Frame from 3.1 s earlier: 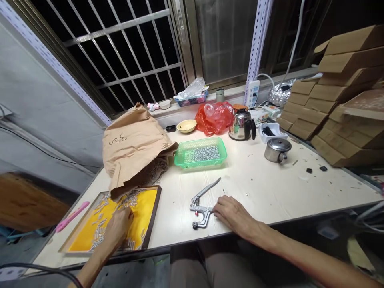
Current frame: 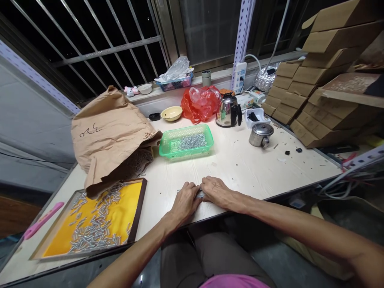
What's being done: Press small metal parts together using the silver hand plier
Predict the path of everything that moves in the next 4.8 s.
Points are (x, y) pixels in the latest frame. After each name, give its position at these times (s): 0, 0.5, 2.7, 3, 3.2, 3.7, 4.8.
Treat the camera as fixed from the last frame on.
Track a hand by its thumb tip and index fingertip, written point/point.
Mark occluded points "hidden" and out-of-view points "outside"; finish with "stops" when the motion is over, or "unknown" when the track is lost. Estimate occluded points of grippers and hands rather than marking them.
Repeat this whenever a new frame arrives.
silver hand plier: (199, 193) (200, 191) hidden hidden (191, 205) stops
left hand: (199, 197)/(200, 196) (198, 198)/(202, 189) (148, 229)/(150, 222) (163, 221)/(168, 216) (171, 211)/(173, 212) (185, 208)/(181, 215) (190, 214)/(180, 221)

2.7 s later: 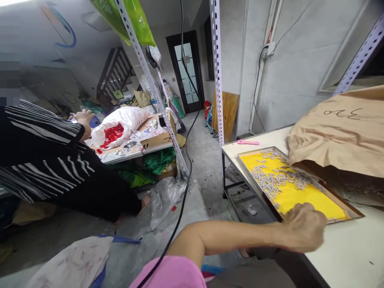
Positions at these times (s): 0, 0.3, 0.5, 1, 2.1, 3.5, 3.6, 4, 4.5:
left hand: (321, 232)/(326, 231) outside outside outside outside outside outside outside outside

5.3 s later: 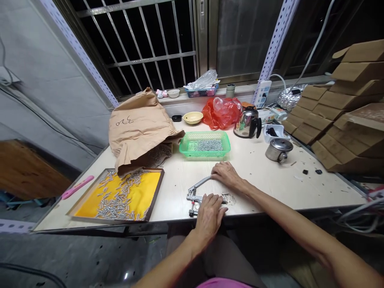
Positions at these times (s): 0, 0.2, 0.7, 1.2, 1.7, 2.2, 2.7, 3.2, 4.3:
small metal part: hidden hidden (178, 215) (174, 200) hidden hidden hidden hidden hidden
left hand: (224, 209)/(226, 199) (224, 212)/(226, 201) (142, 207)/(146, 206) (131, 189)/(134, 190) (131, 185)/(134, 188) (135, 192)/(139, 195) (149, 190)/(148, 192) (192, 199)/(188, 206) (198, 204)/(190, 211)
right hand: (213, 176)/(214, 177) (202, 184)/(201, 184) (190, 204)/(190, 208) (180, 208)/(178, 208) (179, 202)/(173, 197) (173, 200)/(167, 194) (189, 151)/(185, 148) (212, 202)/(210, 199) (214, 208)/(206, 179)

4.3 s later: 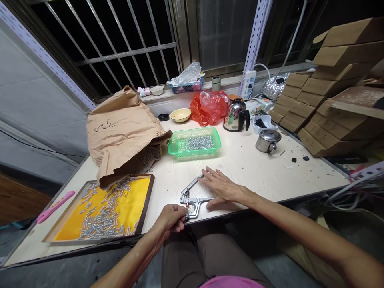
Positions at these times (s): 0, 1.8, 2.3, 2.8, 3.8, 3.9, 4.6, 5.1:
silver hand plier: (195, 199) hidden hidden (202, 200) (196, 197) (195, 198) (192, 193) (197, 191)
right hand: (209, 210)/(199, 180) (207, 186)/(205, 183) unknown

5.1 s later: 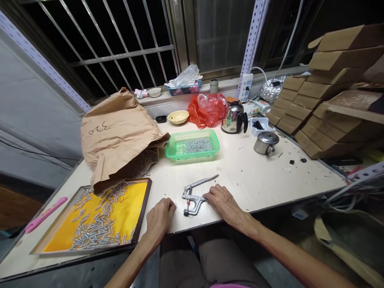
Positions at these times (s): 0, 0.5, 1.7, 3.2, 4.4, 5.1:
silver hand plier: (197, 197) (198, 197) (198, 197) (205, 196) (196, 200) (197, 203)
left hand: (173, 206)/(173, 209) (188, 204)/(184, 211) (197, 205)/(185, 215) (204, 201)/(204, 186) (172, 172)/(173, 174) (187, 211)/(183, 216)
right hand: (211, 200)/(208, 203) (212, 212)/(205, 179) (211, 204)/(207, 186) (211, 203)/(206, 188) (213, 193)/(206, 189) (216, 184)/(212, 188)

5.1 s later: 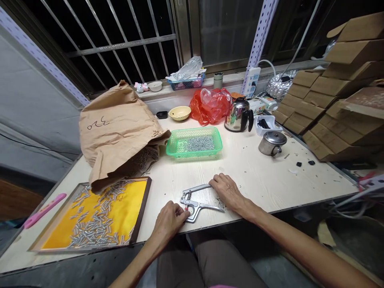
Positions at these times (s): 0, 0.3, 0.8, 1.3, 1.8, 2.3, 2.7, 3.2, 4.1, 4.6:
small metal part: hidden hidden hidden hidden hidden hidden hidden (184, 205) (193, 209) (193, 208)
left hand: (186, 211)/(182, 216) (180, 210)/(180, 217) (174, 208)/(179, 211) (172, 181)/(172, 186) (173, 164)/(176, 159) (174, 201)/(176, 203) (170, 204)/(175, 206) (186, 200)/(182, 206) (199, 208)/(190, 214) (198, 206)/(189, 215)
right hand: (217, 184)/(213, 187) (218, 183)/(215, 187) (219, 184)/(215, 188) (221, 178)/(218, 182) (219, 179)/(215, 181) (210, 206)/(209, 205) (212, 206)/(210, 206) (212, 206)/(210, 206) (215, 209)/(209, 178) (215, 204)/(216, 190)

